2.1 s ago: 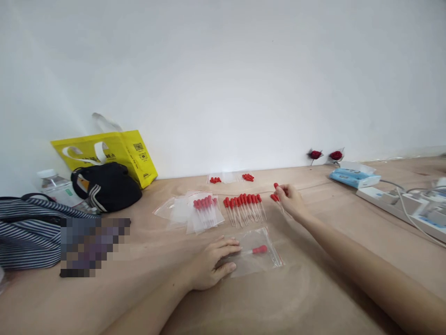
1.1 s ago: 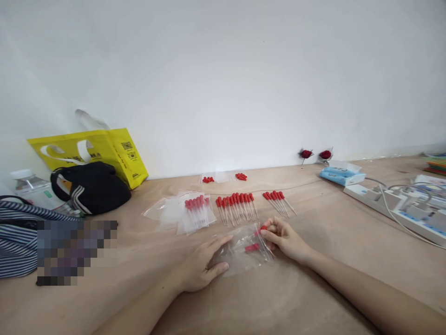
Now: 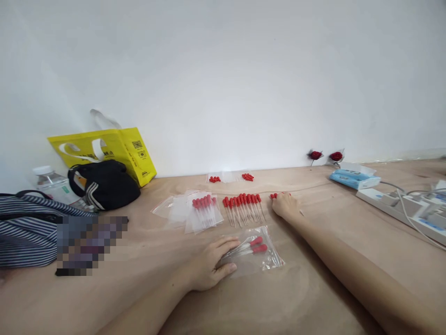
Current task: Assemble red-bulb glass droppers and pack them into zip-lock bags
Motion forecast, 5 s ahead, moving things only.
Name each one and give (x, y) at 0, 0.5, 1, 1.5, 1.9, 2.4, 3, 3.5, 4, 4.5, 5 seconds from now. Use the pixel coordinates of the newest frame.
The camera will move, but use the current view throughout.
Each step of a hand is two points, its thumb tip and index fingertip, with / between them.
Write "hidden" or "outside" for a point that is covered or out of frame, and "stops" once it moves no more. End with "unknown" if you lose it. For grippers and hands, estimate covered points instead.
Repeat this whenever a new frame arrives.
red-bulb glass dropper: hidden (291, 218) (273, 231) (257, 247) (252, 250) stops
red-bulb glass dropper: hidden hidden (295, 204) (295, 204) (295, 204) (290, 211) (284, 219) (271, 229) (255, 237) (248, 239) (248, 239)
right hand: (274, 199)/(276, 202) (286, 211)/(292, 198) (281, 220)/(281, 220) (265, 245)/(268, 247) (268, 234)/(271, 238) (278, 202)/(280, 206) (281, 216)/(286, 203) (277, 219)/(280, 221) (263, 233)/(264, 234) (262, 229)/(261, 237) (295, 203)/(295, 201)

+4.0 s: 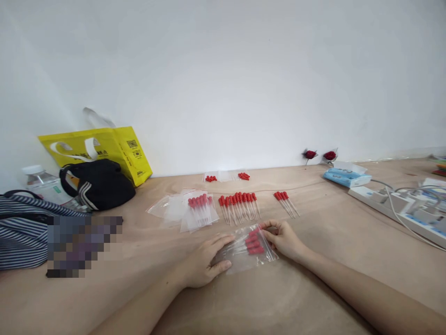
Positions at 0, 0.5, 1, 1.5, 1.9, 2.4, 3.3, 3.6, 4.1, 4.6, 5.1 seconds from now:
clear zip-lock bag: (247, 248) (246, 248) (247, 249) (247, 249) (245, 247) (243, 247) (243, 248) (243, 250) (245, 253) (226, 261) (203, 207)
red-bulb glass dropper: (289, 202) (289, 202) (289, 202) (290, 204) (283, 224) (273, 236) (262, 250) (252, 256) (251, 260) hidden hidden
left hand: (228, 264)/(235, 240) (229, 265)/(236, 239) (229, 265)/(236, 241) (228, 259)/(236, 240) (226, 263)/(235, 238) (229, 267)/(235, 238) (229, 267)/(236, 239) (229, 270)/(236, 240) (230, 282)/(237, 244) (238, 252)/(239, 229) (208, 196)/(196, 188)
right hand: (257, 231)/(258, 231) (256, 227)/(256, 235) (290, 201)/(289, 199) (289, 201)/(292, 189) (281, 218)/(287, 211) (281, 234)/(283, 231) (272, 249)/(265, 250) (267, 255)/(270, 248) (258, 244)/(264, 243) (235, 234)/(234, 233) (268, 223)/(266, 223)

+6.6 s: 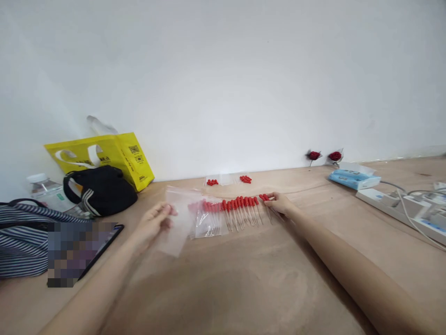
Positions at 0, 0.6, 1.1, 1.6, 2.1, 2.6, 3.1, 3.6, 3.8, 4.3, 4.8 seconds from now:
clear zip-lock bag: (178, 221) (230, 259) (241, 265) (244, 265) (246, 263) (246, 265) (251, 265) (250, 263) (249, 261) (248, 267) (251, 265)
red-bulb glass dropper: hidden (280, 204) (280, 235) (262, 257) (250, 276) (252, 271) stops
red-bulb glass dropper: (286, 207) (286, 207) (286, 207) (286, 207) (286, 207) (286, 207) (281, 217) (275, 237) (261, 250) (250, 265) (250, 265)
left hand: (173, 207)/(171, 210) (232, 277)/(241, 256) (239, 289)/(245, 268) (243, 293)/(250, 256) (245, 290)/(252, 257) (231, 294)/(240, 267) (234, 281)/(247, 268) (233, 286)/(241, 256) (234, 288)/(241, 254) (235, 291)/(245, 257) (231, 296)/(241, 264)
right hand: (264, 204)/(264, 199) (279, 200)/(280, 192) (280, 226)/(285, 218) (270, 252)/(273, 249) (265, 271)/(262, 275) (263, 209)/(269, 202) (276, 213)/(277, 194) (282, 224)/(282, 222) (270, 244)/(273, 242) (268, 225)/(268, 230) (257, 200)/(259, 202)

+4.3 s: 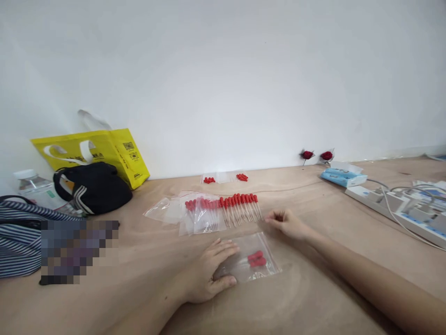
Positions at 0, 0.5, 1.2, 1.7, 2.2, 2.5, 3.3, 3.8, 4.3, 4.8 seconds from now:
red-bulb glass dropper: (257, 207) (257, 206) (281, 227) (274, 226) (249, 244) (246, 251) stops
red-bulb glass dropper: hidden hidden (254, 206) (254, 206) (254, 206) (254, 206) (264, 206) (279, 225) (264, 234) (245, 245)
right hand: (264, 221)/(264, 225) (253, 197)/(255, 199) (287, 210)/(285, 210) (284, 213)/(284, 214) (259, 238)/(258, 239) (263, 219)/(261, 225) (265, 190)/(266, 196) (286, 209)/(286, 213) (270, 228)/(268, 224) (256, 239)/(256, 241)

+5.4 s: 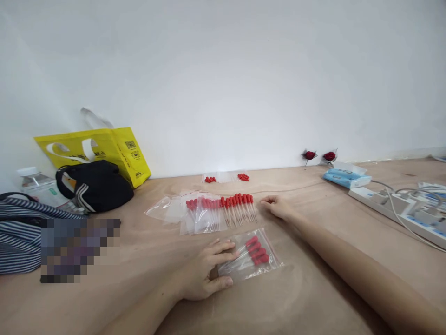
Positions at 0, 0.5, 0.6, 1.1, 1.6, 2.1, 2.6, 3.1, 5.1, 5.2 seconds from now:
clear zip-lock bag: (249, 257) (250, 255) (250, 255) (250, 255) (249, 253) (250, 256) (249, 255) (248, 254) (279, 207) (279, 207)
clear zip-lock bag: hidden hidden hidden hidden (161, 210) (161, 210) (161, 210) (161, 210) (155, 194) (158, 210)
red-bulb glass dropper: (253, 207) (254, 205) (257, 204) (283, 222) (272, 223) (272, 226) (258, 236) (242, 244) hidden hidden
left hand: (230, 285)/(241, 255) (232, 286)/(242, 254) (232, 286)/(241, 252) (231, 283)/(239, 250) (230, 283)/(239, 247) (231, 284)/(239, 252) (230, 284)/(238, 248) (230, 284)/(237, 248) (146, 188)/(141, 184) (152, 194)/(150, 184)
right hand: (259, 202)/(260, 206) (251, 197)/(252, 198) (255, 194)/(257, 196) (289, 209)/(290, 210) (282, 214)/(285, 216) (282, 214)/(282, 215) (263, 234)/(264, 232) (252, 235)/(252, 237) (252, 202)/(257, 204) (251, 201)/(255, 204)

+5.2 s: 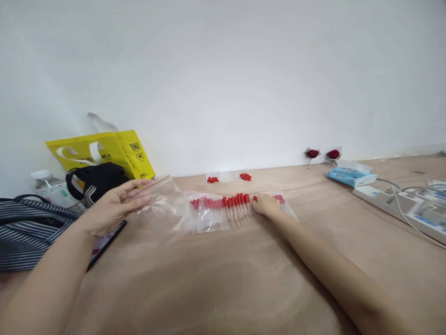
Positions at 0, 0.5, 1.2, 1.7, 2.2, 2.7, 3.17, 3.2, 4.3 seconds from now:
clear zip-lock bag: (162, 210) (231, 267) (235, 264) (241, 252) (243, 249) stops
red-bulb glass dropper: (255, 205) (275, 208) (272, 224) (259, 243) (247, 250) (246, 251) stops
red-bulb glass dropper: hidden (250, 206) (250, 206) (250, 206) (250, 206) (250, 206) (250, 206) (250, 206) (274, 217)
left hand: (156, 194)/(154, 185) (239, 243)/(244, 227) (242, 269)/(243, 238) (240, 264)/(246, 247) (241, 269)/(247, 245) (241, 267)/(245, 241) (231, 259)/(236, 248) (231, 261)/(235, 248) (229, 268)/(231, 245)
right hand: (253, 201)/(257, 204) (271, 203)/(272, 199) (273, 216)/(277, 214) (265, 244)/(265, 242) (259, 243)/(258, 246) (259, 247)/(261, 250) (257, 210)/(258, 213) (255, 206)/(256, 209) (275, 211)/(280, 205)

